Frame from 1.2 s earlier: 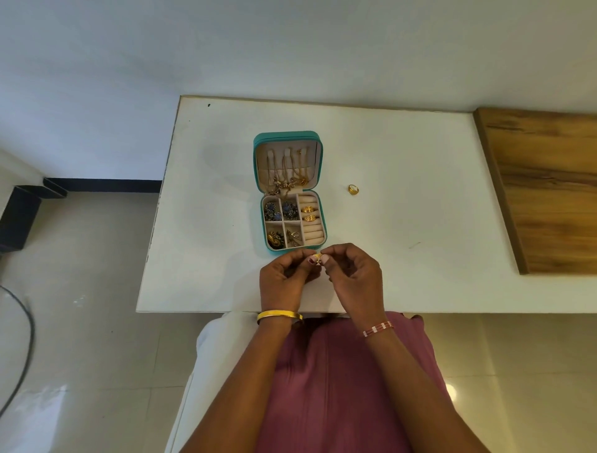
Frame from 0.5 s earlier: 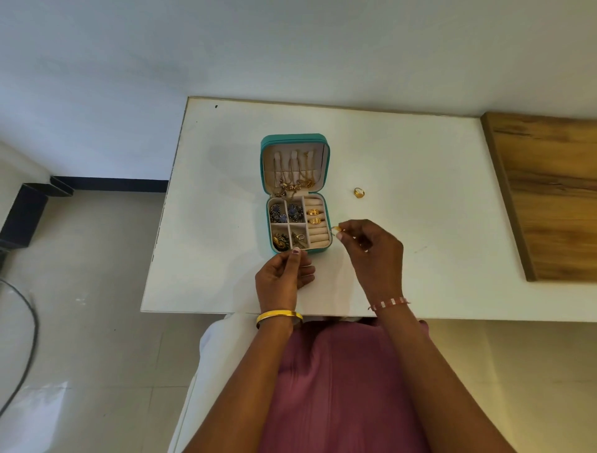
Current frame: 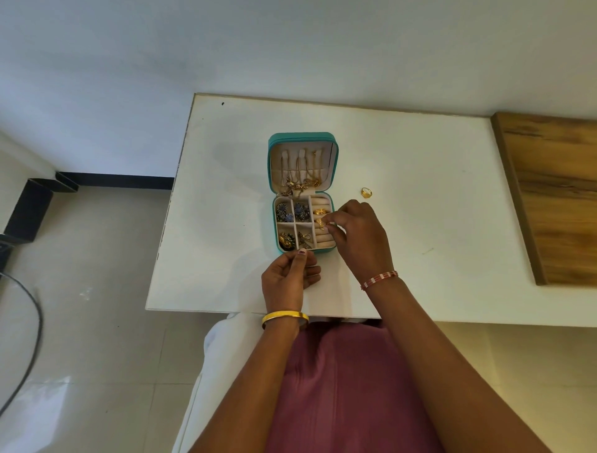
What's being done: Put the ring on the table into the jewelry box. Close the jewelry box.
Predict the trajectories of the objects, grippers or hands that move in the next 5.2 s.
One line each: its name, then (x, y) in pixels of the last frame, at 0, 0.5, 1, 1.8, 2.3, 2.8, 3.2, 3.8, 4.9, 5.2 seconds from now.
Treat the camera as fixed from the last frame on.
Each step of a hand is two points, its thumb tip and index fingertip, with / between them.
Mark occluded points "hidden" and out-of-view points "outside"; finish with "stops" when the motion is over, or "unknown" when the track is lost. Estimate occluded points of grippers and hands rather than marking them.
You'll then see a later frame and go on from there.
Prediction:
gold ring: (366, 192) (366, 192) (366, 192) (324, 252) (321, 254) (320, 231) (320, 232) (320, 234) (332, 247) (332, 247)
teal jewelry box: (304, 205) (304, 205) (304, 205) (304, 205) (304, 205) (304, 205) (304, 205) (304, 205) (318, 211) (320, 212)
left hand: (301, 251)/(308, 250) (302, 252)/(310, 251) (303, 251)/(310, 251) (309, 252)/(318, 248) (316, 255)/(315, 248) (291, 250)/(296, 248) (290, 250)/(296, 247) (279, 249)/(284, 247) (281, 253)/(278, 235) (286, 257)/(281, 238)
right hand: (329, 225)/(328, 218) (334, 246)/(327, 231) (368, 200)/(373, 184) (324, 255)/(322, 255) (320, 258)/(323, 250) (325, 235)/(324, 227) (327, 249)/(324, 239) (333, 247)/(331, 234) (346, 171)/(339, 181) (347, 174)/(339, 178)

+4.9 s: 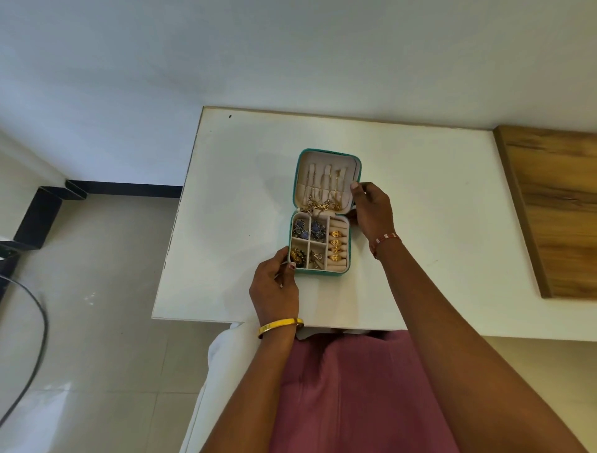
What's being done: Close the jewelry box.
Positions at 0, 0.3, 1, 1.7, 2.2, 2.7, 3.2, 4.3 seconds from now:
teal jewelry box: (323, 222) (325, 223) (327, 240) (326, 244) (327, 244) (326, 246) (328, 246) (330, 251)
left hand: (286, 263)/(283, 245) (291, 267)/(286, 248) (299, 272)/(291, 255) (279, 238)/(295, 211) (287, 222)/(293, 213) (287, 225)/(289, 219) (293, 283)/(294, 276) (331, 266)/(300, 237)
right hand: (351, 183)/(344, 192) (351, 185)/(344, 190) (358, 245)/(356, 216) (338, 247)/(353, 226) (338, 247)/(353, 226) (338, 247)/(352, 225) (341, 244)/(351, 222) (324, 293)/(323, 300)

